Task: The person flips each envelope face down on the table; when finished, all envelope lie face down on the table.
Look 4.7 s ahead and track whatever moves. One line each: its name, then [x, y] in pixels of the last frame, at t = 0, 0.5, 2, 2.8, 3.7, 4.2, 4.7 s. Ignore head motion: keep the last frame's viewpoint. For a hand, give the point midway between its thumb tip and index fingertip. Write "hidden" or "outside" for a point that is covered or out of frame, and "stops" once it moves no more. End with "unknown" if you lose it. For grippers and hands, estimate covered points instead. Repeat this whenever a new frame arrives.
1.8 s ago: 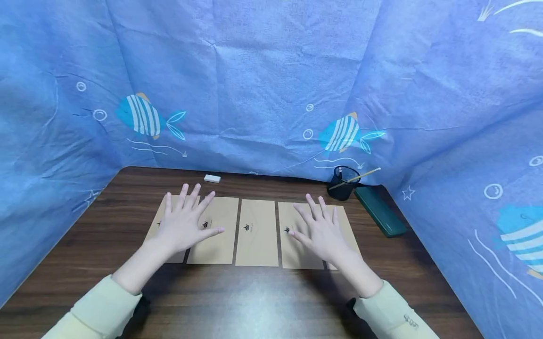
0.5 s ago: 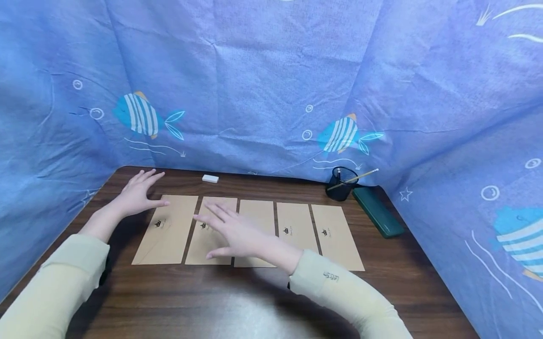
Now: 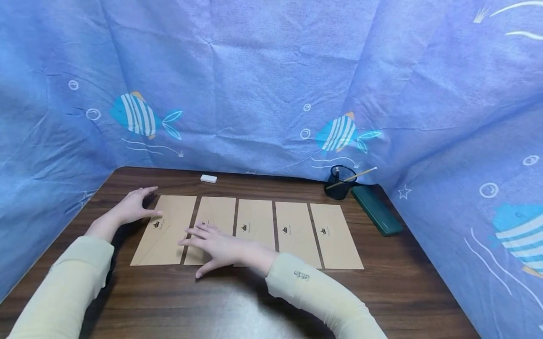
brown paper envelope: [166, 229] [166, 229] [167, 223] [173, 214] [166, 214] [166, 222] [166, 226]
left hand: [157, 201] [163, 205] [162, 183] [165, 176] [167, 176] [176, 184] [180, 192]
right hand: [184, 262] [183, 269] [162, 253] [162, 237] [170, 234] [175, 249] [179, 260]

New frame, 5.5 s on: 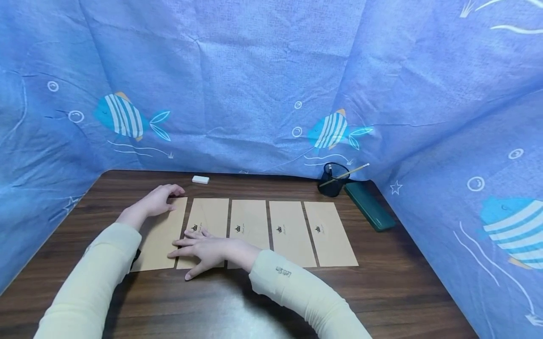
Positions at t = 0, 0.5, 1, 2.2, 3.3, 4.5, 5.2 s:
brown paper envelope: [206, 233] [206, 233] [206, 233] [207, 230] [209, 225] [212, 224] [209, 215]
left hand: [178, 200] [189, 198] [196, 208] [198, 195] [200, 188] [203, 183] [206, 173]
right hand: [172, 270] [194, 263] [215, 257] [220, 255] [190, 240] [209, 240] [222, 228]

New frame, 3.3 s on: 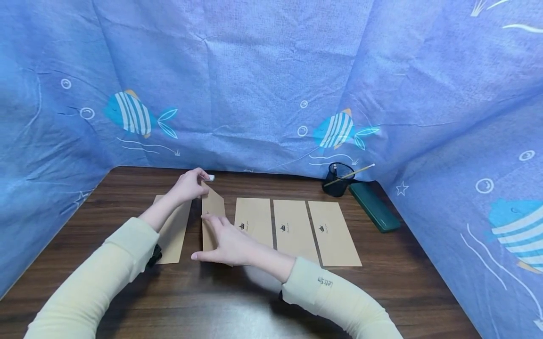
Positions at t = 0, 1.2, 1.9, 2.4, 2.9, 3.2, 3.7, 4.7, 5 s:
brown paper envelope: [214, 221] [217, 221] [214, 212] [218, 204] [214, 212] [212, 216] [211, 221] [211, 227] [211, 227]
left hand: [206, 185] [208, 181] [212, 171] [201, 177] [199, 180] [199, 184] [203, 193] [205, 205] [206, 205]
right hand: [195, 236] [214, 236] [227, 225] [232, 221] [226, 227] [224, 232] [226, 234] [225, 244] [238, 241]

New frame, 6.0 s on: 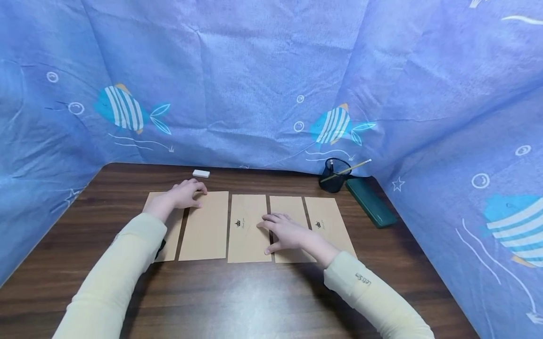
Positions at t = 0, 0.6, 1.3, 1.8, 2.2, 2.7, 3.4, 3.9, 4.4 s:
brown paper envelope: [249, 227] [249, 227] [249, 227] [251, 226] [252, 224] [256, 219] [257, 213] [262, 211] [263, 210]
left hand: [204, 201] [232, 204] [234, 203] [234, 200] [234, 195] [238, 185] [249, 170] [251, 169] [242, 186]

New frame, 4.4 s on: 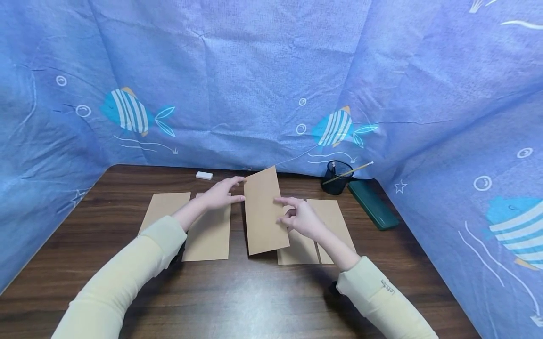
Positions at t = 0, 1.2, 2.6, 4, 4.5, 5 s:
brown paper envelope: [266, 211] [255, 224] stops
left hand: [245, 188] [239, 210] [239, 213] [274, 211] [277, 211] [279, 209]
right hand: [275, 212] [265, 230] [297, 235] unknown

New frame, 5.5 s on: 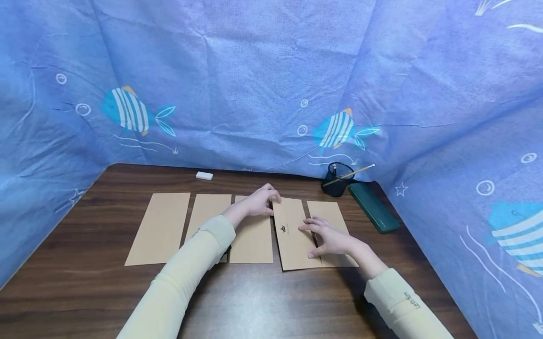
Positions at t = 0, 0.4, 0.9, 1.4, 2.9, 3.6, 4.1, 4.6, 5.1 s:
brown paper envelope: [295, 233] [299, 231] [300, 229] [299, 229] [301, 212] [298, 216] [295, 224] [293, 227] [294, 229]
left hand: [277, 209] [280, 207] [283, 200] [285, 195] [278, 182] [281, 202] [280, 212] [279, 218] [279, 220]
right hand: [304, 244] [304, 235] [300, 224] [296, 221] [315, 211] [311, 218] [307, 229] [306, 232] [307, 235]

